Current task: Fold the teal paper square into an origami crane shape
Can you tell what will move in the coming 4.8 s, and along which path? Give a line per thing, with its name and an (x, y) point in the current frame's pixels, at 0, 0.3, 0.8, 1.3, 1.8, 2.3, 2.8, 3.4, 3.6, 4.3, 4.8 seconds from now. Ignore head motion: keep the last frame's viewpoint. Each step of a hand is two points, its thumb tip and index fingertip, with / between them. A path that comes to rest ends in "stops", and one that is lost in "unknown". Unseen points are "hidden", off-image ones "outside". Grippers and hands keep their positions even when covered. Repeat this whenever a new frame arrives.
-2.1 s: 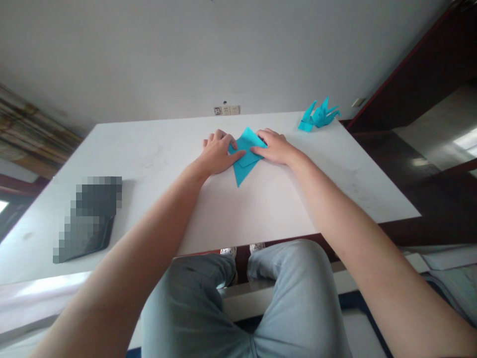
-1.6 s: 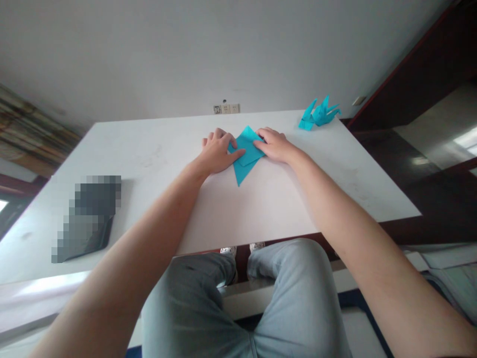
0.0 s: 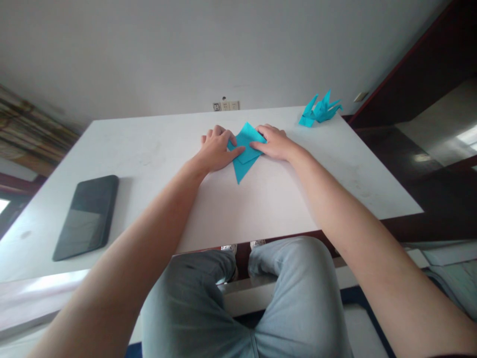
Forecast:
right hand: (251, 145)/(252, 140) (250, 145)/(252, 140) (251, 145)/(252, 140) (251, 145)/(252, 140) (250, 145)/(252, 139) (252, 135)/(252, 140) (249, 143)/(250, 136) stops

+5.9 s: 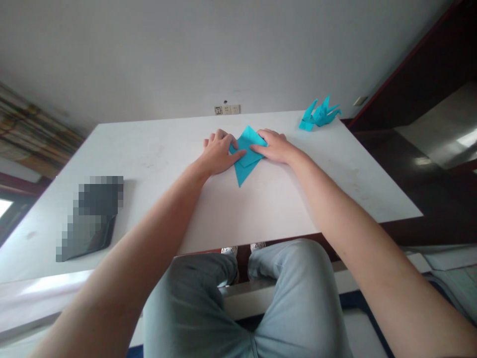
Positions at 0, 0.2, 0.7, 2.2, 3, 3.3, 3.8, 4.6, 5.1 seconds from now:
left hand: (243, 152)/(236, 149) (242, 152)/(236, 149) (243, 152)/(237, 149) (232, 146)/(231, 144) (238, 148)/(234, 143) (231, 145)/(232, 142) (252, 165)/(245, 145) (245, 146)/(243, 149) (249, 161)/(238, 137)
right hand: (250, 147)/(252, 142) (250, 148)/(252, 142) (250, 147)/(252, 141) (254, 147)/(254, 145) (259, 141)/(254, 140) (263, 140)/(256, 139) (262, 141)/(254, 139) (256, 145)/(256, 139) (255, 148)/(257, 144)

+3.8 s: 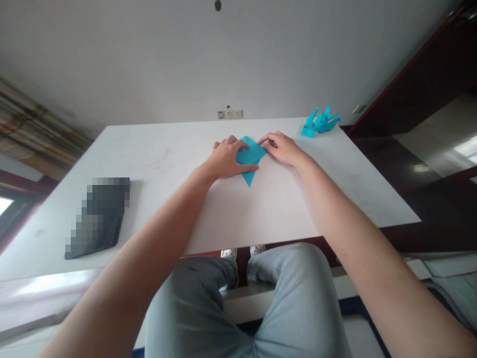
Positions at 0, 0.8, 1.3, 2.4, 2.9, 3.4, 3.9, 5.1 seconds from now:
left hand: (255, 169)/(248, 150) (249, 150)/(246, 154) (253, 165)/(242, 142) (254, 163)/(249, 157) (246, 158)/(248, 156) (250, 151)/(245, 157) (246, 160)/(248, 155) (244, 150)/(241, 152)
right hand: (265, 146)/(257, 144) (259, 150)/(258, 144) (258, 153)/(260, 149) (257, 146)/(254, 142) (253, 153)/(257, 150) (255, 147)/(262, 150) (262, 159)/(262, 154) (256, 153)/(258, 150)

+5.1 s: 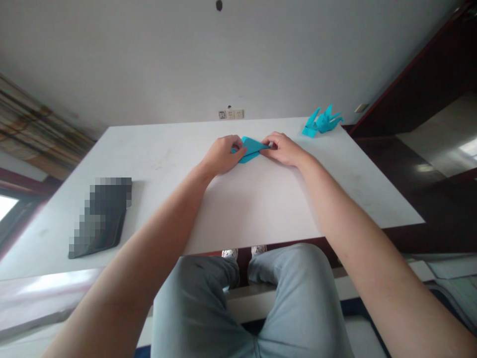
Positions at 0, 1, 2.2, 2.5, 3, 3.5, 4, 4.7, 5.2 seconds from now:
teal folded paper: (249, 149) (250, 149) (253, 151) (255, 159) (258, 161) (258, 155) (254, 156) (252, 167) (250, 166)
left hand: (245, 150)/(242, 152) (244, 149)/(244, 146) (250, 161)/(251, 153) (248, 161)/(250, 156) (253, 167)/(247, 152) (243, 154)/(243, 149) (242, 150)/(241, 140) (249, 157)/(247, 150) (242, 159)/(248, 155)
right hand: (257, 153)/(259, 150) (256, 146)/(263, 149) (265, 162)/(268, 158) (270, 151)/(266, 149) (268, 142)/(265, 147) (265, 150)/(266, 144) (263, 151)/(258, 133) (260, 157)/(259, 146) (262, 155)/(260, 152)

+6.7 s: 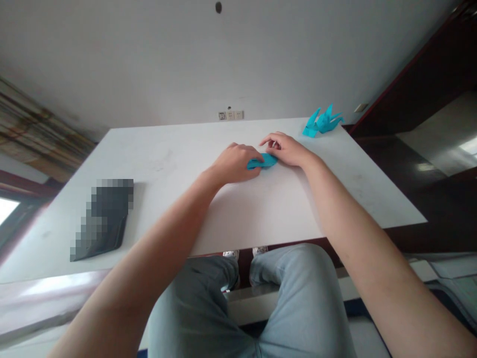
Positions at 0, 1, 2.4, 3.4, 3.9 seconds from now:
teal folded paper: (260, 162) (250, 155) stops
left hand: (256, 168)/(262, 166) (244, 156)/(243, 154) (258, 167)/(254, 146) (243, 163)/(250, 156) (240, 152)/(239, 149)
right hand: (266, 152)/(259, 148) (259, 156)/(258, 155) (256, 154)/(258, 150) (255, 159)/(260, 155) (259, 171)/(259, 155)

